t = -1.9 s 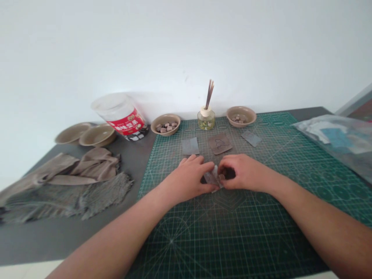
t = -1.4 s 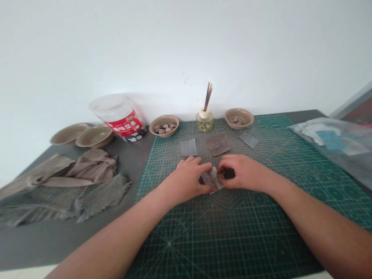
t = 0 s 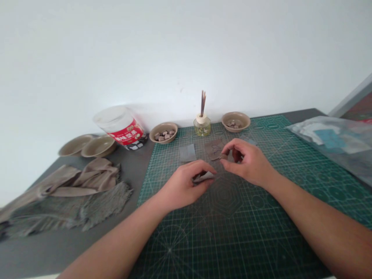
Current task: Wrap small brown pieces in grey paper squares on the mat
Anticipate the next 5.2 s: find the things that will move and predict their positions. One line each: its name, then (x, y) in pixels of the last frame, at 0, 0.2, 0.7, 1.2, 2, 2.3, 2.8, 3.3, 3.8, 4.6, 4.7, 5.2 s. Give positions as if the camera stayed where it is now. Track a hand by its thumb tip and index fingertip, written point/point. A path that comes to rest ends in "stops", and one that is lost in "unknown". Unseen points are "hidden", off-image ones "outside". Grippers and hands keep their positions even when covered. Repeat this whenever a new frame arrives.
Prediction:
grey sandpaper square: (204, 177) (204, 181) (195, 171) (161, 159) (162, 160) (162, 160) (162, 160) (162, 160) (162, 160) hidden hidden hidden
bunch of diffuser reeds: (203, 104) (203, 104) (203, 104) (203, 104) (203, 104) (203, 104) (200, 104) (197, 104) (201, 102) (209, 95) (209, 93) (213, 88)
small brown piece: (223, 157) (222, 163) (223, 166) (222, 169) (215, 168) (207, 156) (181, 148) (184, 148) (183, 146) stops
left hand: (209, 182)/(214, 177) (203, 190)/(217, 180) (195, 173)/(201, 170) (161, 170)/(166, 157) (198, 168)/(200, 158) (211, 164)/(207, 162) (188, 153)/(182, 146) (189, 154)/(187, 146) (187, 151)/(186, 144) (184, 149)/(177, 147) (185, 150)/(178, 147) (185, 150)/(182, 144)
right hand: (223, 162)/(224, 156) (223, 169)/(222, 163) (224, 172)/(221, 167) (223, 176)/(222, 171) (216, 176)/(213, 172) (211, 161)/(211, 159) (196, 107)/(202, 106) (194, 104)/(196, 105) (198, 99)/(201, 101) (208, 88)/(210, 97) (207, 87)/(209, 96) (218, 74)/(219, 85)

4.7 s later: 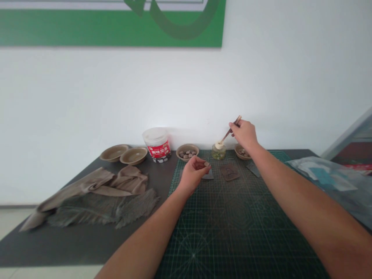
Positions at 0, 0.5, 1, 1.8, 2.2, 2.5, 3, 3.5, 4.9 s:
bunch of diffuser reeds: (231, 129) (236, 127) (230, 159) (230, 164) (244, 140) (239, 138) (228, 130) (224, 136) (224, 136)
small brown piece: (207, 164) (208, 163) (212, 166) (214, 168) (213, 167) (214, 167) (213, 166) (210, 164) hidden
left hand: (212, 168)/(205, 164) (211, 167)/(207, 163) (216, 172)/(212, 166) (217, 174)/(213, 166) (216, 173)/(213, 166) (216, 173)/(212, 167) (216, 172)/(212, 166) (213, 169)/(209, 164) (217, 174)/(213, 166)
right hand: (230, 125)/(230, 130) (240, 119)/(239, 125) (244, 154)/(241, 156) (244, 157)/(241, 159) (252, 135)/(249, 138) (243, 134)/(240, 137) (225, 127)/(226, 131) (217, 162)/(222, 154) (240, 151)/(241, 151)

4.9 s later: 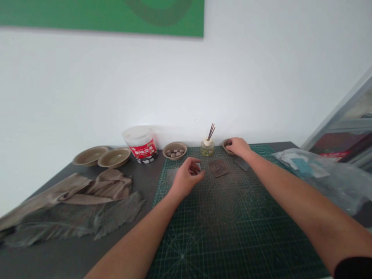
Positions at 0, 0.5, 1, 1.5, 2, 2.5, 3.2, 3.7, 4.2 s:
left hand: (205, 172)/(201, 164) (204, 171)/(199, 162) (204, 170)/(201, 164) (204, 171)/(202, 165) (204, 171)/(202, 165) (204, 189)/(209, 192) (205, 195)/(210, 195) (208, 174)/(207, 166) (210, 173)/(210, 171)
right hand: (228, 148)/(229, 147) (229, 147)/(231, 146) (231, 148)/(236, 145) (233, 147)/(236, 144) (233, 148)/(236, 145) (181, 152)/(178, 151) (163, 153)/(168, 153) (205, 163)/(205, 163) (228, 163)/(226, 163)

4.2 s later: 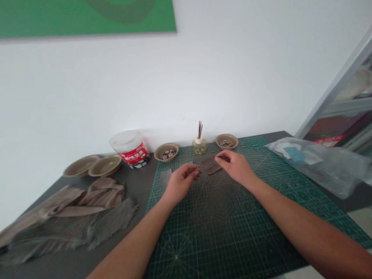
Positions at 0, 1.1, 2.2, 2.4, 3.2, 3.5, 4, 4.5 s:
grey sandpaper square: hidden (239, 161) (201, 167) (204, 168) (203, 169) stops
left hand: (199, 172)/(200, 169) (197, 171)/(194, 171) (201, 176)/(198, 175) (200, 174)/(195, 173) stops
right hand: (217, 160)/(216, 160) (230, 160)/(232, 154) (201, 171)/(199, 168) (202, 171)/(200, 170) (201, 172)/(197, 172) stops

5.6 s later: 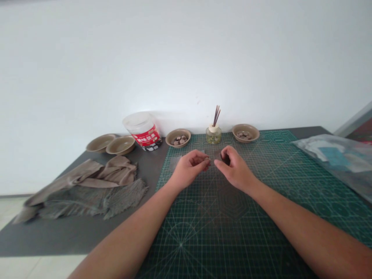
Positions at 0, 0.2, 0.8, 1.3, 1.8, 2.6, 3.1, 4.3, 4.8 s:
grey sandpaper square: (223, 157) (221, 158) (220, 162) (218, 162) (218, 162) (219, 163) (219, 162) (228, 154) (224, 156)
left hand: (211, 162)/(208, 160) (211, 163)/(208, 161) (211, 164)/(207, 164) (212, 166)/(208, 166) (212, 169)/(210, 172) (211, 168)/(210, 171) (211, 168)/(210, 170) (211, 163)/(209, 160) (209, 162)/(204, 164)
right hand: (217, 161)/(223, 161) (218, 159)/(219, 151) (213, 160)/(219, 159) (213, 161)/(214, 159) (214, 160)/(213, 164) (214, 160)/(213, 163) (214, 160)/(215, 163) (219, 157)/(224, 147) (220, 156)/(214, 152)

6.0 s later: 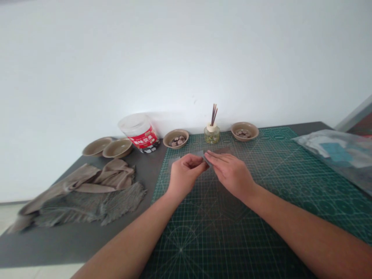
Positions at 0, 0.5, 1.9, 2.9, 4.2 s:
left hand: (207, 164)/(202, 165) (207, 164)/(202, 166) (204, 161)/(200, 154) (208, 164)/(202, 165) (209, 165)/(202, 167)
right hand: (213, 165)/(200, 157) (214, 165)/(202, 157) (219, 161)/(209, 152) (214, 165)/(202, 155) (214, 167)/(203, 157)

